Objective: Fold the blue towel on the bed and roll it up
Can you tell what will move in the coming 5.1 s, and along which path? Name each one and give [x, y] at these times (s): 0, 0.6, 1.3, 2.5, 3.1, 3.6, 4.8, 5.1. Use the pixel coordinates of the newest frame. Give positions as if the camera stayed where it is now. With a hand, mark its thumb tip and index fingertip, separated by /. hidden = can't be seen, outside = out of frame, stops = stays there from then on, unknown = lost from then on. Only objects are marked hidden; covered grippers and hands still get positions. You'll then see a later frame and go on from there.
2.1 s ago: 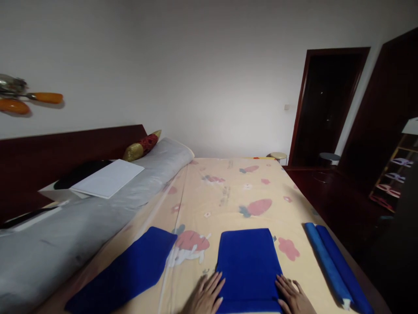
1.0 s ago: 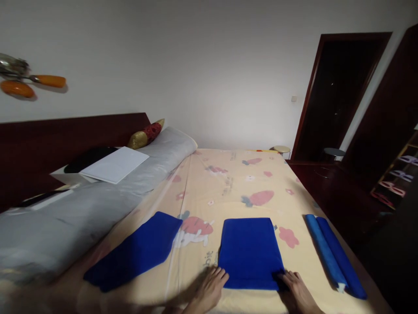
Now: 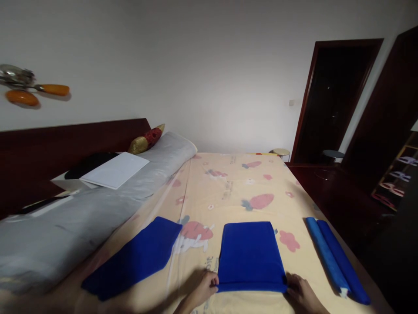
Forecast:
left hand: [214, 291]/[217, 287] [225, 299]/[239, 287] [221, 302]/[232, 283] [218, 293]/[226, 283] [241, 298]/[245, 278] [236, 294]/[245, 282] [231, 288]/[236, 271] [232, 286]/[236, 270]
right hand: [289, 289]/[287, 288] [275, 303]/[267, 288] [279, 301]/[271, 281] [283, 296]/[278, 288] [259, 291]/[253, 273] [265, 296]/[260, 284] [268, 284]/[262, 270] [264, 286]/[261, 270]

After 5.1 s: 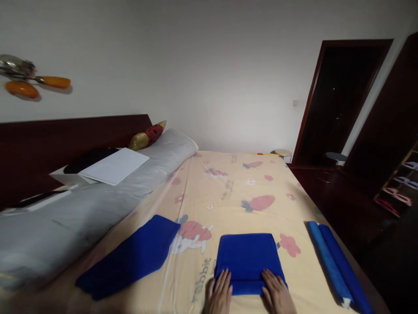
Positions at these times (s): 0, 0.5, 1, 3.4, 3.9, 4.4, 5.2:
left hand: [230, 290]/[234, 273] [242, 288]/[246, 271] [226, 290]/[232, 277] unknown
right hand: [263, 291]/[260, 274] [253, 288]/[250, 273] [267, 296]/[263, 281] [267, 283]/[265, 272] [269, 275]/[263, 264] [252, 276]/[249, 262] [269, 274]/[269, 257]

